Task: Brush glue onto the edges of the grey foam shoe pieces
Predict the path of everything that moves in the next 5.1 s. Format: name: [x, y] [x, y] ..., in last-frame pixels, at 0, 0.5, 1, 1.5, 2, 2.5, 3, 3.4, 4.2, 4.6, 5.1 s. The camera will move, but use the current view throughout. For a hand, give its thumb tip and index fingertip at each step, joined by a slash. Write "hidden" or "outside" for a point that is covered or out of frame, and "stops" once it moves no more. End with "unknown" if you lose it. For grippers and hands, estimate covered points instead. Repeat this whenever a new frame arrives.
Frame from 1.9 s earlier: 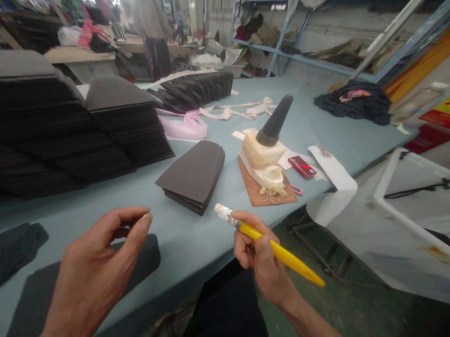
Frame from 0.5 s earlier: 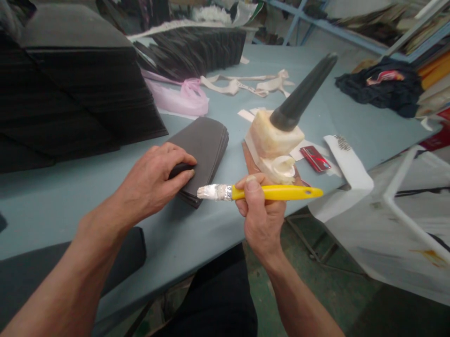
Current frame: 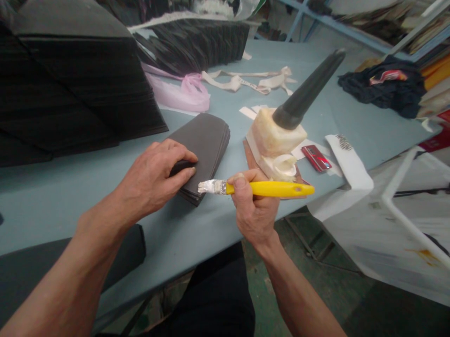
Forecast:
yellow-handled glue brush: [257, 188] [259, 182] [258, 169] [255, 151] [252, 135] [249, 115] [257, 107] [256, 115] [251, 133] [248, 152] [247, 182]
right hand: [235, 176]/[228, 186] [234, 169]/[230, 178] [234, 155]/[231, 166] [236, 139]/[233, 151] [237, 124]/[234, 137] [234, 104]/[234, 121] [242, 95]/[241, 113] [242, 99]/[239, 119] [232, 122]/[235, 143] [223, 142]/[229, 162] [215, 173]/[221, 190]

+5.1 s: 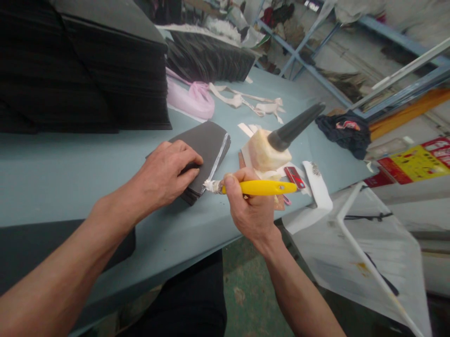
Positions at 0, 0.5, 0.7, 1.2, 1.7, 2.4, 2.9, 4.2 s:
yellow-handled glue brush: [250, 187] [257, 214] [285, 188] [245, 119] [235, 113] [235, 108] [232, 110] [186, 126]
left hand: [197, 169]/[201, 167] [197, 168]/[202, 167] [196, 168]/[203, 169] [198, 176]/[202, 168] [194, 174]/[200, 166] [196, 180]/[202, 167] [197, 178]/[202, 169] [203, 182]/[207, 172]
right hand: [225, 175]/[226, 191] [225, 201]/[226, 216] [258, 170]/[250, 184] [235, 103]/[230, 122] [224, 100]/[222, 116] [222, 96]/[222, 113] [219, 101]/[218, 115] [162, 118]/[173, 139]

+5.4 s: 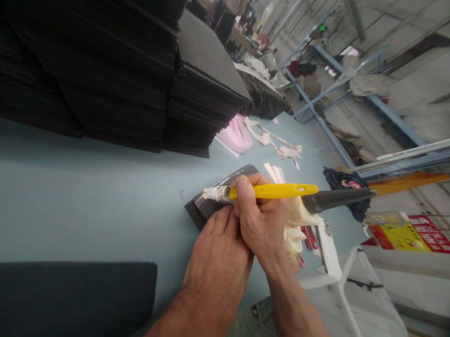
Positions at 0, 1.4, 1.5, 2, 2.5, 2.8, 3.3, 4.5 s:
yellow-handled glue brush: [260, 191] [276, 158] [276, 157] [290, 156] [279, 157] [280, 158] [286, 164] [250, 204]
left hand: [247, 242]/[252, 222] [242, 238]/[245, 215] [243, 238]/[245, 215] [243, 238]/[245, 215] [244, 239]/[246, 215] [245, 239]/[246, 215] [248, 240]/[246, 216] [253, 249]/[245, 219]
right hand: [235, 177]/[235, 194] [263, 149]/[260, 164] [264, 147]/[261, 163] [280, 144]/[272, 158] [269, 148]/[266, 162] [269, 147]/[264, 161] [276, 150]/[267, 165] [238, 205]/[229, 201]

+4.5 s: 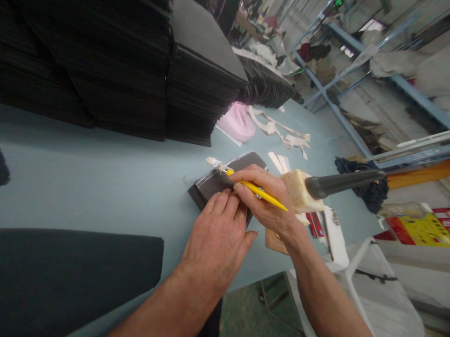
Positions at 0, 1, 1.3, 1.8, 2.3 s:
yellow-handled glue brush: [247, 184] [236, 204] [247, 195] [237, 201] [243, 198]
left hand: [252, 229]/[244, 201] [253, 231]/[255, 198] [253, 237]/[247, 200] stops
right hand: [235, 186]/[227, 182] [222, 208]/[211, 215] [236, 194]/[227, 197] [224, 200]/[213, 205] [232, 196]/[221, 199]

